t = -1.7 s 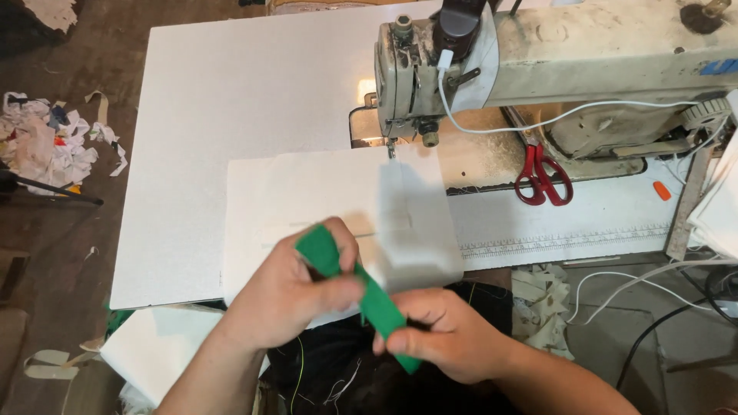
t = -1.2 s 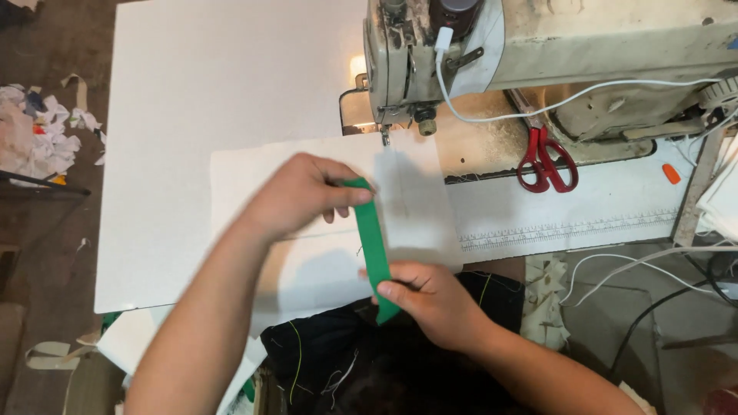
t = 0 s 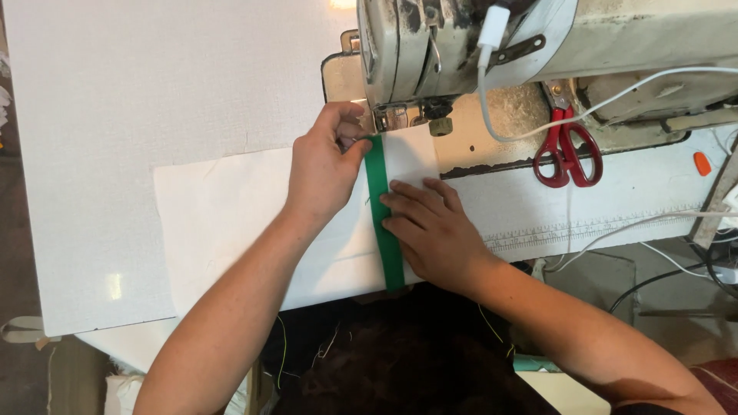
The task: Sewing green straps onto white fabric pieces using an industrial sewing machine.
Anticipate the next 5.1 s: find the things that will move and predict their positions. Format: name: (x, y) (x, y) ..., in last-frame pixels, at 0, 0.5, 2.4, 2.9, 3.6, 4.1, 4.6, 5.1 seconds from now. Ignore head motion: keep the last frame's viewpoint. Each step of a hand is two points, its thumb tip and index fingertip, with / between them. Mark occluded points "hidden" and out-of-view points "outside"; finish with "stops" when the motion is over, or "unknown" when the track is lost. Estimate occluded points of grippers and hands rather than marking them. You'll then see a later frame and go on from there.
green strap: (384, 219) (386, 220) (387, 215) (386, 212) (384, 210) (393, 249) (405, 263) (389, 232)
white fabric piece with pocket: (317, 231) (323, 229) (312, 226) (313, 236) (308, 252) (305, 268) (309, 254) (319, 300)
left hand: (366, 144)/(362, 116) (366, 142)/(362, 113) (382, 173)/(370, 129) (388, 198)/(375, 147) (376, 223)/(362, 177) (345, 184)/(365, 152) (285, 164)/(279, 174) (388, 280)/(356, 204)

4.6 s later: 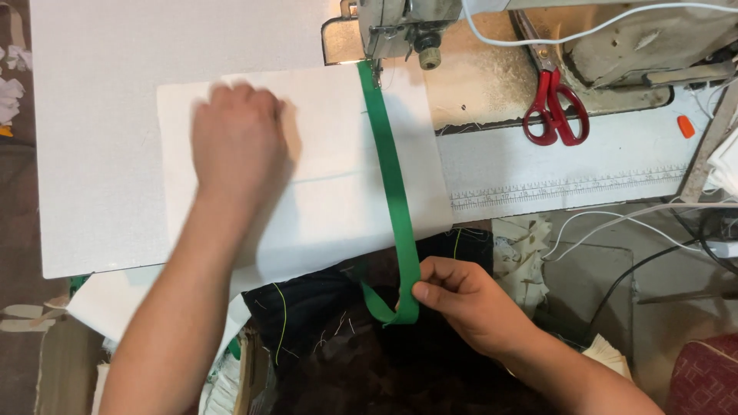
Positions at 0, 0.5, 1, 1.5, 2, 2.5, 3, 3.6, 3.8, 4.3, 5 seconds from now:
green strap: (398, 207) (383, 181) (384, 172) (383, 165) (378, 144) (379, 146) (380, 144) (378, 130) (376, 117) (386, 129) (384, 143)
white fabric piece with pocket: (304, 173) (303, 170) (300, 170) (297, 170) (289, 145) (293, 145) (292, 148) (291, 140) (296, 134) (303, 144) (301, 139)
left hand: (286, 115)/(280, 128) (382, 224)/(353, 156) (375, 154)/(375, 132) (381, 167)/(375, 126) (378, 133)/(365, 88) (366, 134)/(368, 107) (382, 157)/(370, 121) (381, 145)/(368, 112) (376, 135)/(368, 94) (365, 180)/(352, 121) (375, 137)/(370, 107)
right hand: (412, 288)/(411, 300) (397, 200)/(387, 192) (399, 201)/(381, 197) (401, 224)/(389, 193) (397, 205)/(380, 163) (401, 207)/(378, 189) (393, 223)/(380, 180) (397, 212)/(384, 172) (392, 201)/(380, 158) (409, 225)/(412, 162) (425, 220)/(400, 204)

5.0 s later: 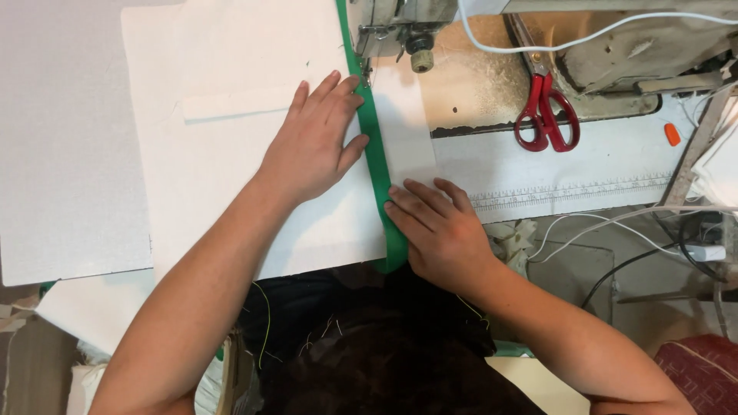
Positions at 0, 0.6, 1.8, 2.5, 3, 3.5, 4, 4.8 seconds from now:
green strap: (374, 144) (370, 136) hidden (372, 137) (371, 124) (364, 118) (361, 119) (362, 153)
white fabric piece with pocket: (286, 138) (284, 125) hidden (283, 115) (288, 102) (279, 99) (273, 99) (276, 108)
metal ruler: (696, 152) (696, 152) (696, 152) (696, 152) (698, 156) hidden hidden (357, 244)
left hand: (364, 137)/(359, 106) (372, 162)/(359, 109) unknown
right hand: (414, 224)/(389, 208) (397, 247)/(379, 208) (462, 191)/(456, 144) (540, 222)/(526, 191) (708, 167)/(721, 178) unknown

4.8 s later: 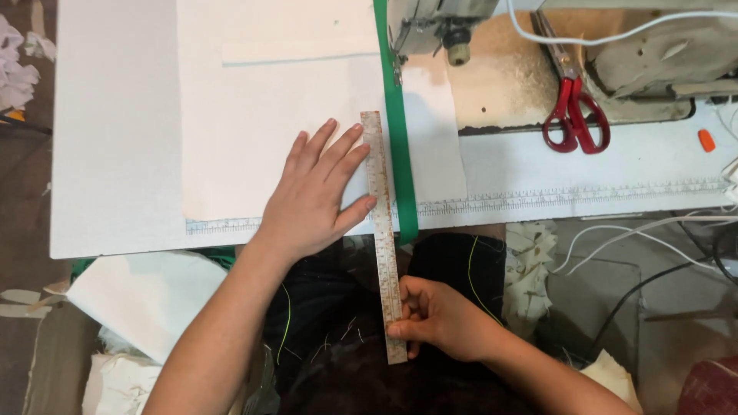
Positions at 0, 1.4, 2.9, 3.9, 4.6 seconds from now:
green strap: (398, 127) (398, 127) (407, 147) stops
white fabric piece with pocket: (317, 98) (334, 123) stops
metal ruler: (384, 236) (396, 274) stops
orange tailor's chalk: (706, 141) (706, 141) (706, 141) (706, 141) (440, 152)
left hand: (374, 199)/(366, 148) (389, 233)/(382, 184) (399, 228)/(397, 185) (394, 228)/(397, 190) (400, 225)/(402, 192)
right hand: (387, 332)/(390, 318) (429, 233)/(430, 217) (427, 225)/(419, 198) (731, 135)/(731, 136) (440, 153)/(434, 148)

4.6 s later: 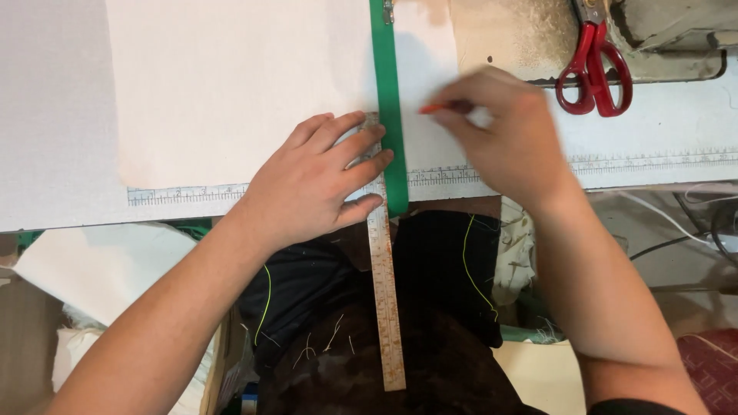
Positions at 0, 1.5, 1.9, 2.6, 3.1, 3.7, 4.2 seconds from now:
green strap: (389, 98) (388, 79) (392, 63) (390, 75) (388, 86) (387, 76) (384, 55)
white fabric piece with pocket: (286, 69) (286, 69) (286, 69) (302, 27) (291, 33) (282, 19) outside
metal ruler: (382, 254) (385, 256) (378, 247) outside outside stops
orange tailor's chalk: (432, 108) (716, 113) (708, 127) stops
left hand: (383, 197)/(385, 158) (383, 199)/(387, 143) (352, 180)/(346, 127) (383, 182)/(385, 133) (386, 120)/(379, 74) (389, 142)/(381, 78) (386, 82)/(379, 15)
right hand: (432, 112)/(425, 106) (725, 116)/(716, 111) (379, 316)/(371, 309) outside (455, 176)/(461, 138) (394, 197)/(394, 159) (388, 143)/(390, 100)

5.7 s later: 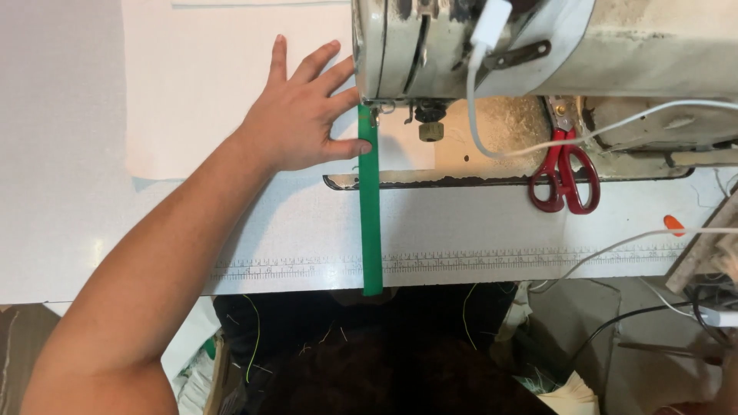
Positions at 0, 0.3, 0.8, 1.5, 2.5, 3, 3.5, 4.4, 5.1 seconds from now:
green strap: (369, 161) (370, 161) (352, 129) (394, 123) (395, 110) (385, 121) (386, 111) (346, 132) (349, 174)
white fabric piece with pocket: (274, 63) (277, 69) (293, 204) (274, 192) (271, 182) (266, 191) (268, 185) (366, 224) (398, 250)
left hand: (370, 148)/(377, 87) (338, 49)/(334, 25) (285, 180)/(239, 130) (355, 170)/(365, 133) (351, 155)/(364, 115) (349, 159)/(360, 124) (346, 154)/(356, 118) (276, 200)/(291, 182) (354, 205)/(355, 152)

